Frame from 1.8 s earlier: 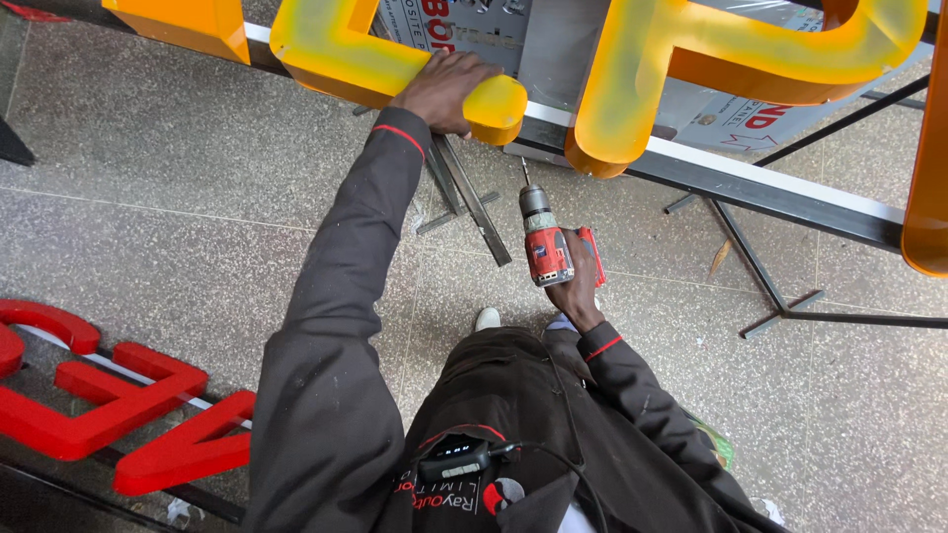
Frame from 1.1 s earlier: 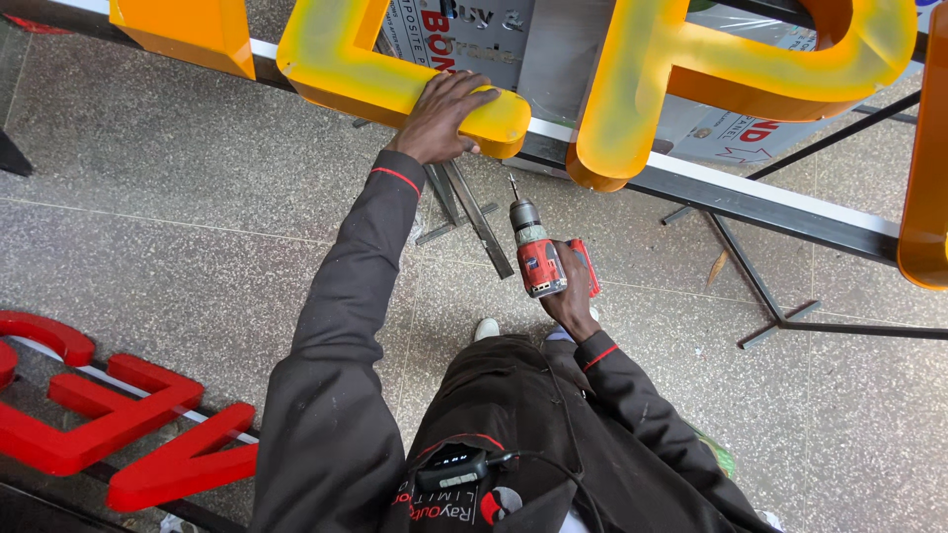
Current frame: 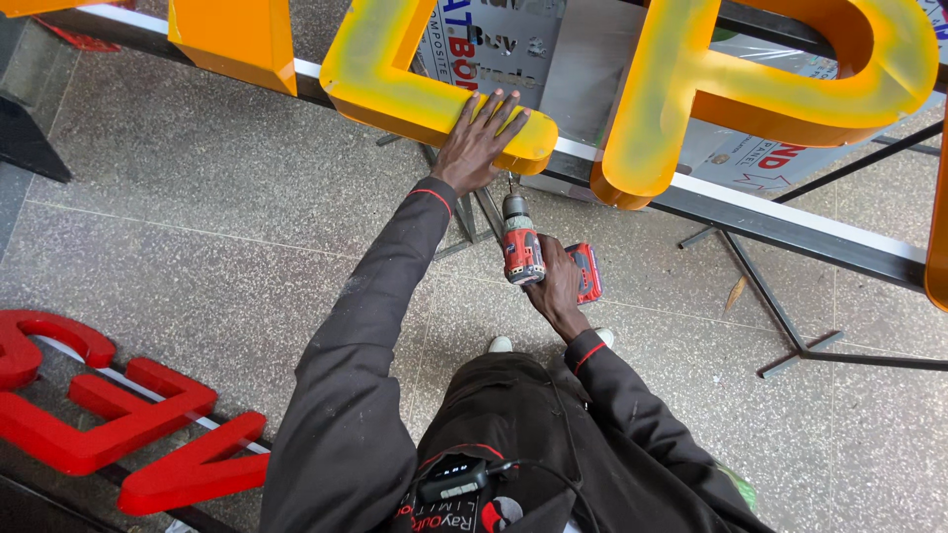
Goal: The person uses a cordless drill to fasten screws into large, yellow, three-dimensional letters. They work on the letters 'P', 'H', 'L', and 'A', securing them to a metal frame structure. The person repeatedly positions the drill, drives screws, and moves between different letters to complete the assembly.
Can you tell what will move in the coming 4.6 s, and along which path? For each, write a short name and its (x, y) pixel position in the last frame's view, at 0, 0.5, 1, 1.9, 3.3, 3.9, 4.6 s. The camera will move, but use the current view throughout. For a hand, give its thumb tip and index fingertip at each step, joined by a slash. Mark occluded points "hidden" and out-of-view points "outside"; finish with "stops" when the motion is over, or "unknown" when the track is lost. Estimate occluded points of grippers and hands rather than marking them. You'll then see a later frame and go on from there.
red cordless drill: (523, 250) (513, 249) (515, 249) (508, 249) (493, 251) stops

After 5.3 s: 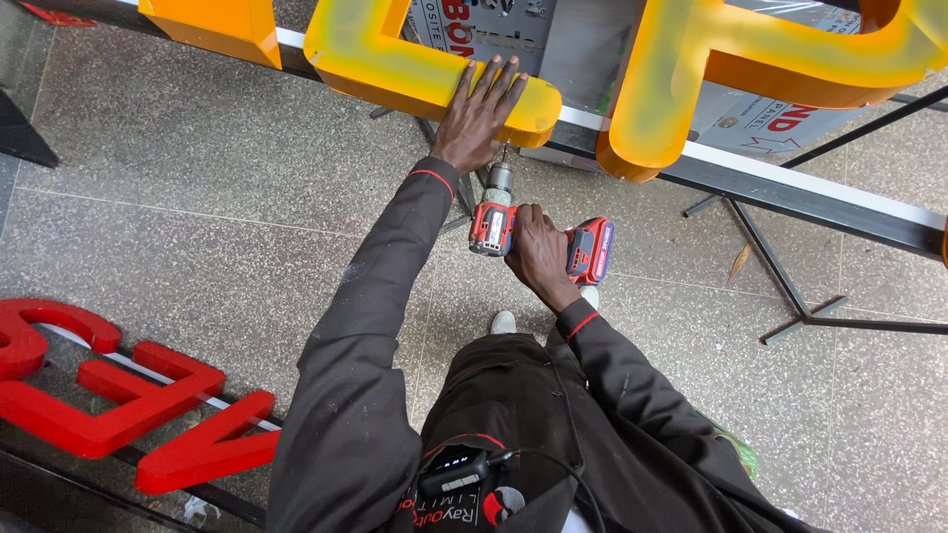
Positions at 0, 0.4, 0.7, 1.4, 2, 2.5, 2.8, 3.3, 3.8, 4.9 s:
red cordless drill: (495, 225) (494, 224) (493, 224) (534, 254) (698, 253) outside outside outside outside outside
small silver screw: hidden hidden hidden hidden hidden outside outside outside outside (935, 101)
left hand: (498, 135)/(537, 70) (499, 136)/(538, 71) (504, 138)/(541, 68) (522, 150)/(544, 71) (568, 103)/(574, 95) (873, 152)/(890, 147) outside outside outside outside/(934, 97)
right hand: (509, 249)/(520, 224) (509, 250)/(520, 222) (510, 246)/(518, 221) (534, 273)/(542, 252) (670, 250)/(675, 260) (927, 254)/(932, 257) outside outside outside (929, 213)/(916, 223)

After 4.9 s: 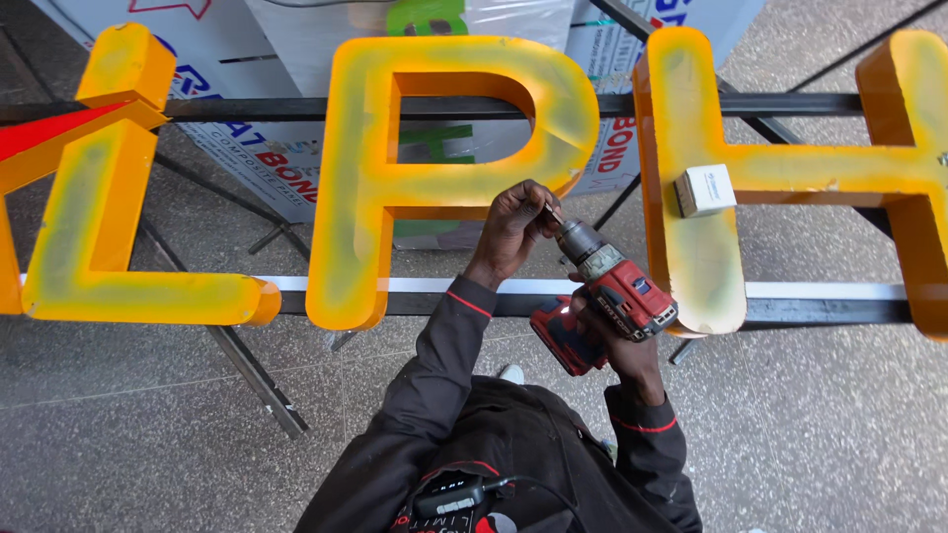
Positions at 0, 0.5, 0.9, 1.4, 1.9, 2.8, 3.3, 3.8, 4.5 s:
red cordless drill: (616, 292) (602, 274) (585, 284) (549, 303) (458, 320) (367, 233) (300, 164) (230, 114) (203, 138)
small silver screw: (550, 209) (535, 195) (520, 197) (478, 211) (374, 238) (247, 181) (176, 153) (128, 89) (128, 138)
left hand: (543, 192)/(551, 204) (529, 194)/(541, 195) (525, 211)/(534, 196) (352, 211)/(362, 184) (318, 297)/(331, 261) (139, 238)/(157, 228) (67, 186)/(127, 197) (45, 158)/(134, 188) (47, 154)/(124, 182)
right hand: (573, 308)/(574, 314) (561, 291)/(562, 278) (542, 298)/(549, 306) (511, 314)/(523, 302) (422, 338)/(427, 325) (348, 274)/(340, 259) (285, 198)/(280, 205) (212, 141)/(210, 146) (186, 160)/(181, 168)

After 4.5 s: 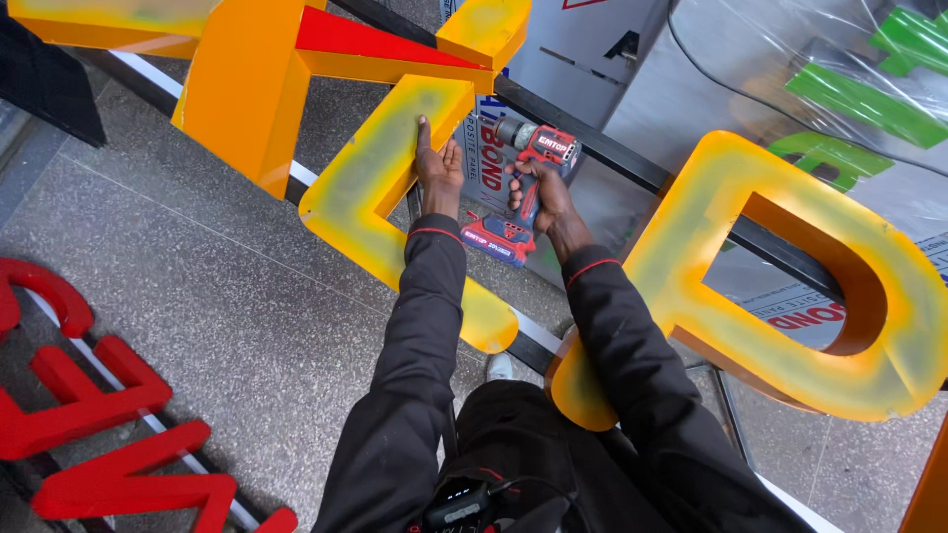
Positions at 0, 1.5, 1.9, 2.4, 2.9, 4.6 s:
red cordless drill: (541, 154) (519, 161) (518, 160) (519, 160) (517, 160) outside
small silver screw: (480, 118) (461, 130) (461, 131) (464, 131) (465, 129) hidden
left hand: (415, 100)/(428, 138) (415, 94)/(425, 128) (414, 93)/(426, 126) (416, 93)/(427, 125) (416, 92)/(428, 124) (515, 166)/(532, 151)
right hand: (513, 165)/(499, 166) (486, 172)/(483, 180) (483, 173)/(481, 181) (484, 173)/(482, 181) (482, 171)/(480, 178) outside

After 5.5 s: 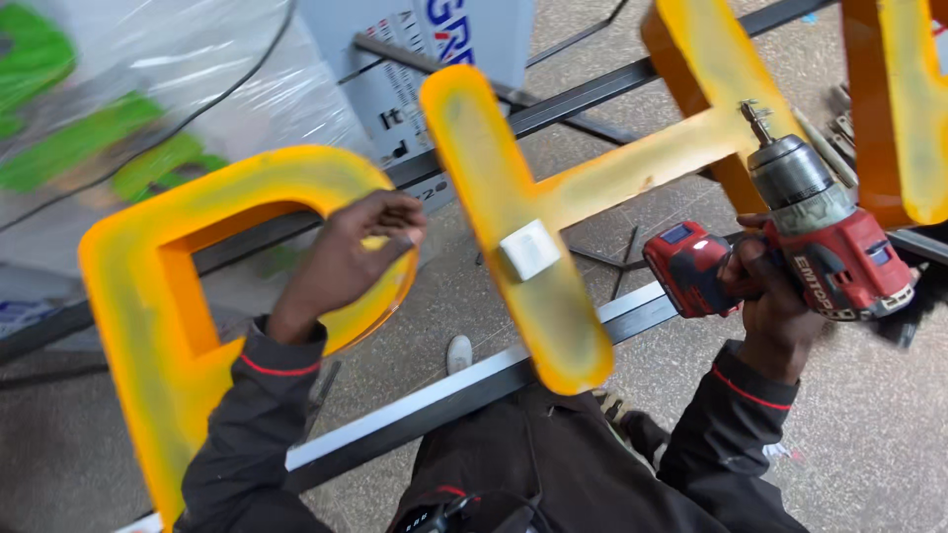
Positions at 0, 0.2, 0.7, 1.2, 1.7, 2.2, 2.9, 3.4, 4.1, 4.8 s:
red cordless drill: (822, 252) (944, 259) (926, 157) (888, 146) (884, 149) (925, 122) (846, 165) (551, 284) (208, 391) outside
bunch of small silver screws: (757, 114) (757, 114) (757, 114) (754, 98) (752, 80) (749, 62) (609, 177) (372, 392) (148, 503) outside
left hand: (421, 242)/(426, 216) (575, 241)/(573, 214) (768, 141)/(788, 76) (751, 128)/(756, 124) (761, 109)/(763, 113) (754, 60)/(753, 50) (609, 199)/(605, 179) (381, 409)/(373, 391) (158, 516)/(154, 502) outside
right hand: (752, 253)/(753, 230) (856, 245)/(857, 228) (877, 149)/(874, 137) (833, 145)/(833, 133) (829, 149)/(827, 139) (867, 125)/(867, 113) (784, 203)/(758, 185) (517, 339)/(491, 317) (203, 447)/(192, 437) outside

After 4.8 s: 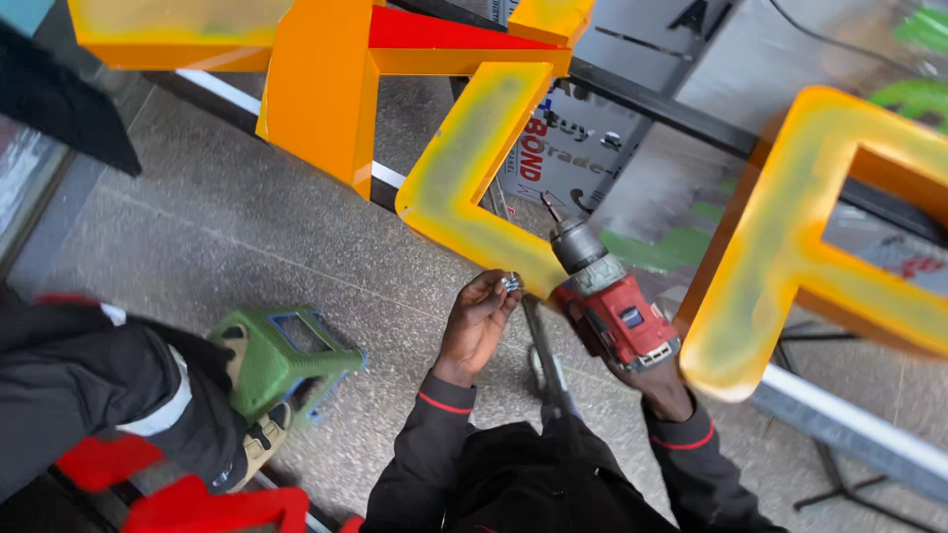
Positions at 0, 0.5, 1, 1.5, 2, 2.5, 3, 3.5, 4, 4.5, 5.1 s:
red cordless drill: (612, 306) (505, 335) (392, 114) (887, 26) (552, 212) (440, 188) (481, 240) (423, 174) (377, 155) (371, 163) (386, 199)
bunch of small silver screws: (511, 283) (507, 220) (503, 146) (498, 58) (453, 113) outside outside outside stops
small silver screw: hidden hidden hidden hidden hidden hidden hidden hidden (326, 30) (323, 50) (301, 77)
left hand: (506, 297)/(506, 285) (484, 235)/(501, 228) (412, 111)/(415, 92) (492, 76)/(497, 58) (446, 122)/(458, 111) outside (343, 8)/(343, 11) outside (320, 32)/(335, 31) (314, 49)/(328, 51) (294, 78)/(307, 77)
right hand: (577, 326)/(578, 313) (536, 329)/(530, 305) (446, 116)/(429, 85) (861, 52)/(916, 38) (516, 214)/(530, 206) (411, 178)/(423, 177) (465, 239)/(475, 243) (359, 181)/(371, 190) (322, 161)/(325, 177) (320, 162)/(320, 181) (332, 205)/(343, 200)

